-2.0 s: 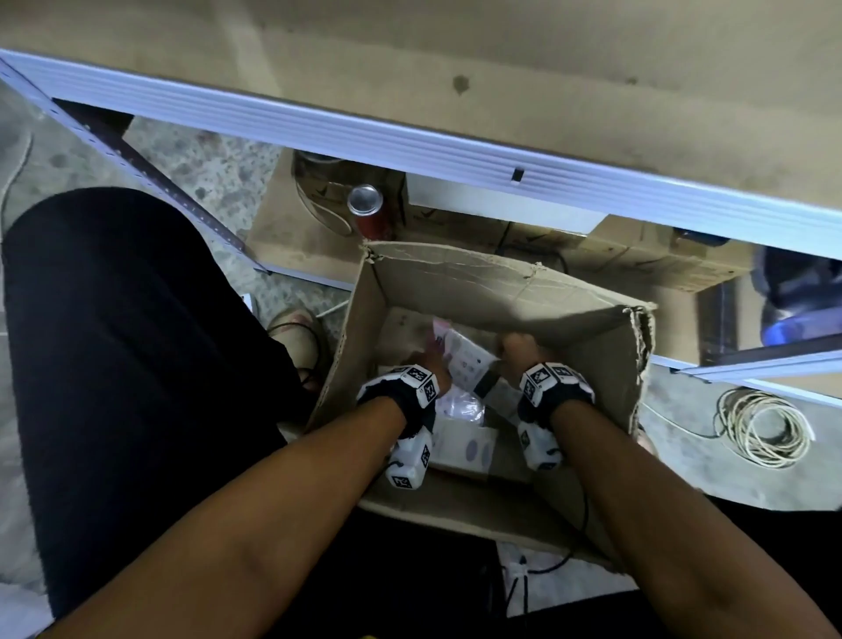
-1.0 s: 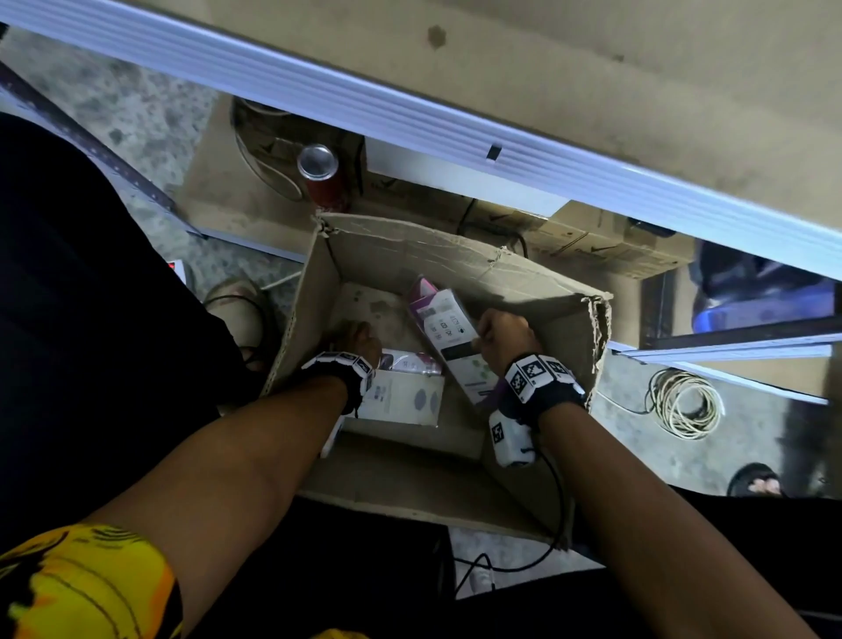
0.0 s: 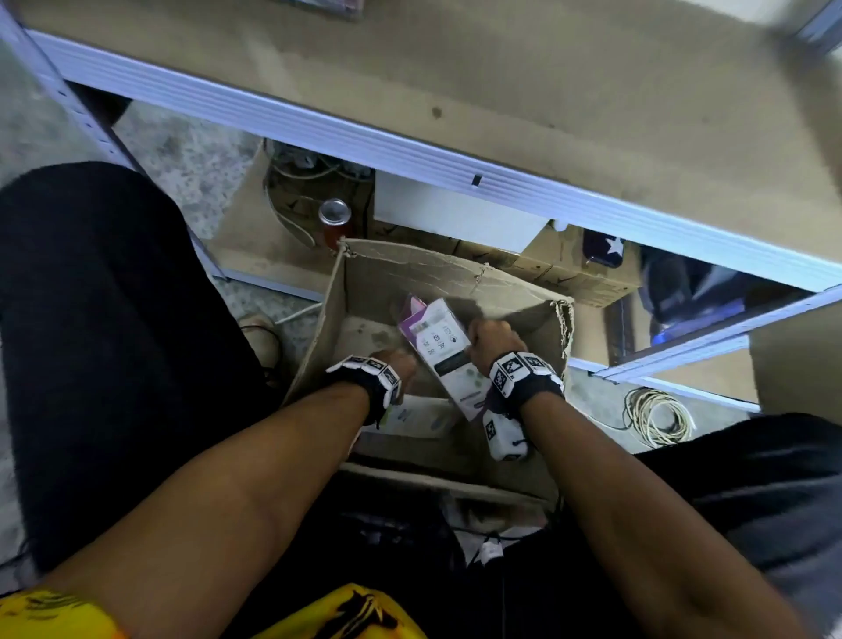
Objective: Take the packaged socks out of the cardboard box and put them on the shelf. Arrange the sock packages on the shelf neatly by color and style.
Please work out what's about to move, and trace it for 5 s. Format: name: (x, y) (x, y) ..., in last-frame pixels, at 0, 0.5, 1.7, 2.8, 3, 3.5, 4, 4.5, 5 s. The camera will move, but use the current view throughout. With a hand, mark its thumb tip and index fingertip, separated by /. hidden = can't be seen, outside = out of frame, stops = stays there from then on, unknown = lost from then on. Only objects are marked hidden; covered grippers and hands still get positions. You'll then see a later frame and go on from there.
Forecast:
purple package of beige socks: (450, 358) (467, 334) (633, 192) (539, 8) outside outside outside outside outside
white sock package with green label: (414, 415) (422, 394) (432, 128) outside outside outside outside outside outside
pink package of black socks: hidden hidden (623, 25) outside outside outside outside outside outside
left hand: (396, 394)/(402, 381) (408, 364)/(417, 348) (404, 47)/(396, 17) outside outside outside outside outside outside
right hand: (467, 345)/(470, 340) (495, 315)/(487, 285) (699, 183)/(731, 200) (578, 18)/(577, 21) outside outside outside outside outside

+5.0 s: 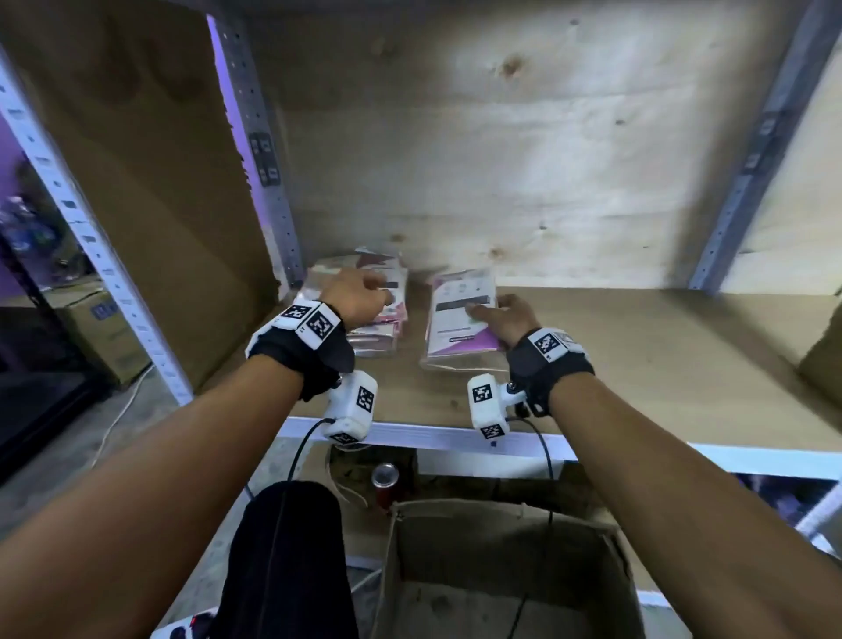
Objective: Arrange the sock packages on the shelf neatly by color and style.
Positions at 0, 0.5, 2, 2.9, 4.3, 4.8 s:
purple package of beige socks: (462, 314) (524, 321) (558, 331) (535, 350) (557, 359) (561, 351)
left hand: (391, 299)/(389, 287) (476, 337)/(494, 298) (510, 279)/(505, 269) (461, 302)/(465, 315) (495, 285)/(481, 315) (499, 280)/(489, 299)
right hand: (464, 311)/(476, 311) (536, 317)/(553, 305) (584, 336)/(575, 329) (577, 347)/(570, 344) (601, 362)/(589, 357) (607, 356)/(595, 348)

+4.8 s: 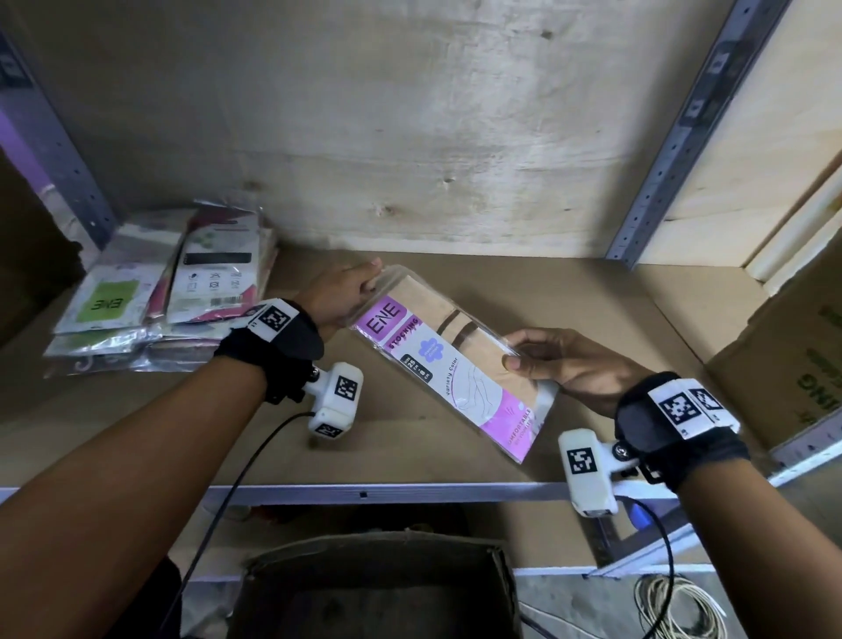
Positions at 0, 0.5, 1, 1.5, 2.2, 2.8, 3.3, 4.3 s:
purple package of beige socks: (455, 360) (445, 351) (470, 346) (474, 324) (483, 339) (545, 324) (576, 318) (583, 314)
left hand: (382, 259)/(367, 288) (376, 259)/(389, 284) (385, 297)/(381, 313) (454, 355)/(455, 351) (469, 360)/(459, 348) (529, 339)/(529, 333) (564, 332)/(564, 324) (544, 299)/(524, 288)
right hand: (509, 367)/(497, 355) (503, 359)/(493, 346) (503, 357)/(511, 352) (493, 345)/(503, 340) (512, 357)/(522, 365) (575, 339)/(578, 346) (604, 332)/(603, 331) (612, 306)/(603, 305)

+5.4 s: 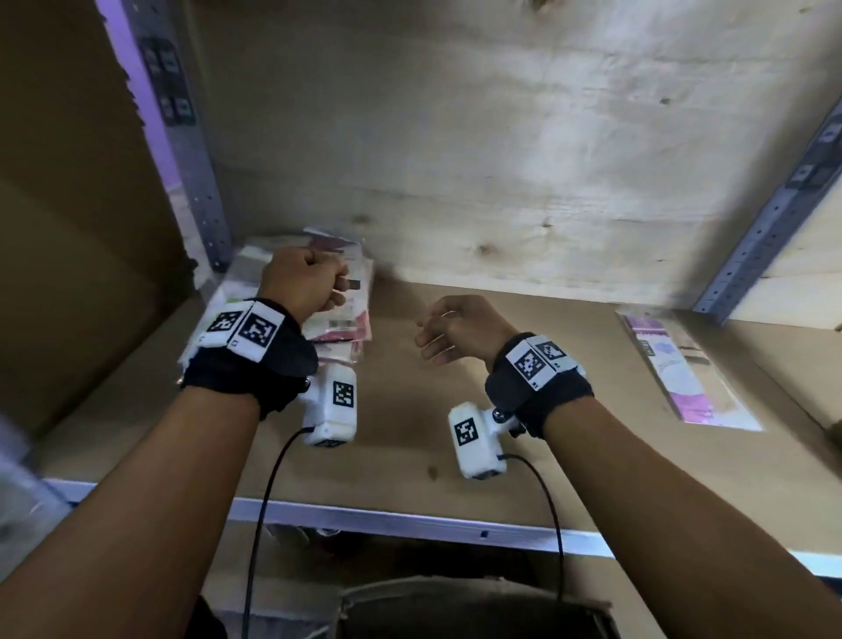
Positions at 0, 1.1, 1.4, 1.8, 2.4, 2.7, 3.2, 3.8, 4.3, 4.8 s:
pink package of black socks: (342, 290) (445, 303) (481, 314) (524, 336) (533, 389) (538, 402) (534, 401) (563, 343) (596, 354) (595, 357)
left hand: (339, 260)/(347, 274) (439, 256)/(426, 293) (472, 295)/(472, 301) (497, 321)/(503, 319) (475, 296)/(470, 308) (469, 293)/(457, 331) (469, 295)/(452, 335) (574, 378)/(572, 378) (582, 387)/(584, 378) (587, 391)/(559, 364)
right hand: (429, 326)/(423, 325) (485, 340)/(493, 330) (517, 374)/(516, 341) (583, 340)/(585, 342) (592, 399)/(568, 379) (598, 413)/(572, 387) (595, 419)/(568, 392) (601, 376)/(588, 357) (611, 372)/(628, 364) (622, 387)/(632, 378)

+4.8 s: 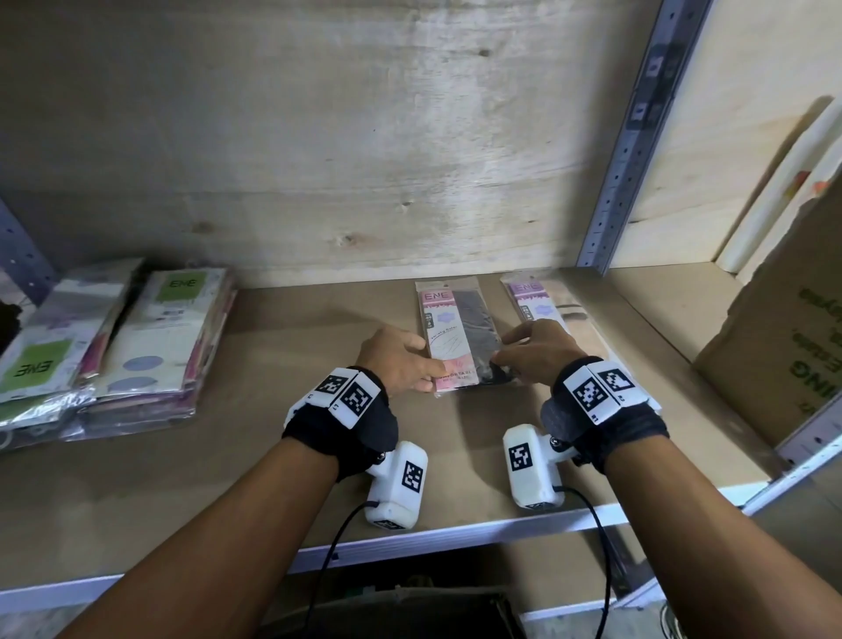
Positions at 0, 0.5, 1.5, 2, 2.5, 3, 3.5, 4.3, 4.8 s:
pink package of black socks: (462, 335) (466, 335) (451, 320) stops
green package of gray no-show socks: (160, 331) (160, 331) (160, 331) (160, 331) (174, 335) (279, 338) (319, 318) (394, 342) (392, 374)
left hand: (454, 373)/(432, 348) (459, 374)/(451, 360) (332, 322)/(332, 325) (90, 293)/(102, 328) (52, 309)/(73, 336) (215, 298)/(219, 334) (288, 262)/(303, 292) (346, 302)/(361, 303) (311, 284)/(330, 297)
right hand: (494, 361)/(501, 349) (503, 360)/(505, 354) (456, 340)/(458, 333) (218, 328)/(238, 342) (177, 369)/(214, 379) (314, 336)/(319, 335) (345, 354)/(340, 335) (426, 338)/(437, 333) (429, 384)/(425, 354)

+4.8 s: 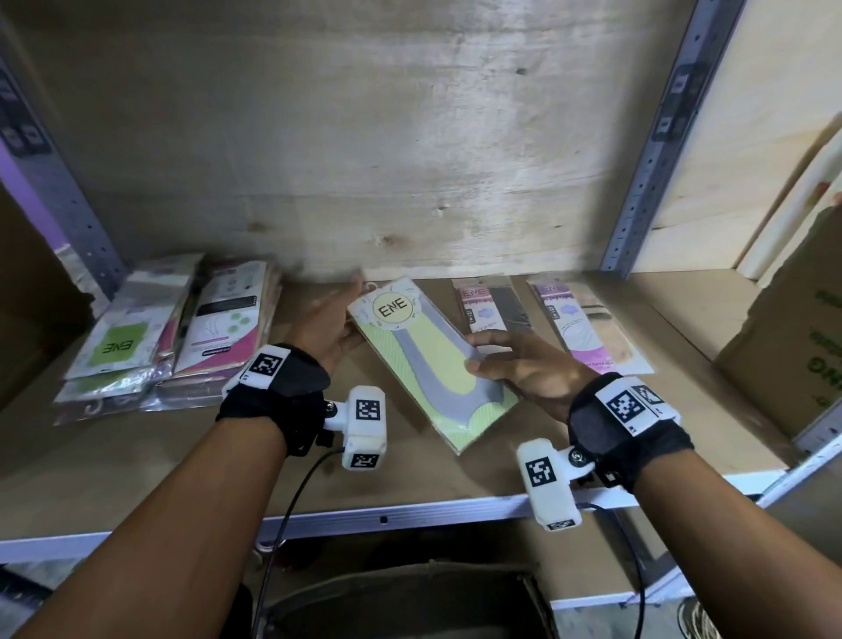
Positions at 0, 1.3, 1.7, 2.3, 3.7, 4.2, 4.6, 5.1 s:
green package of gray no-show socks: (432, 362) (409, 384) (414, 340) (407, 325) (417, 326) (403, 321) stops
left hand: (361, 278)/(376, 291) (337, 301)/(332, 304) (387, 338)/(380, 351) (398, 355)/(372, 341) (405, 348)/(388, 344) (317, 315)/(316, 317) (168, 312)/(175, 316) (170, 327)/(175, 330)
right hand: (468, 370)/(463, 344) (460, 386)/(444, 360) (447, 353)/(450, 336) (431, 354)/(441, 331) (432, 341)/(450, 340) (407, 335)/(408, 332) (284, 325)/(292, 327) (235, 342)/(255, 346)

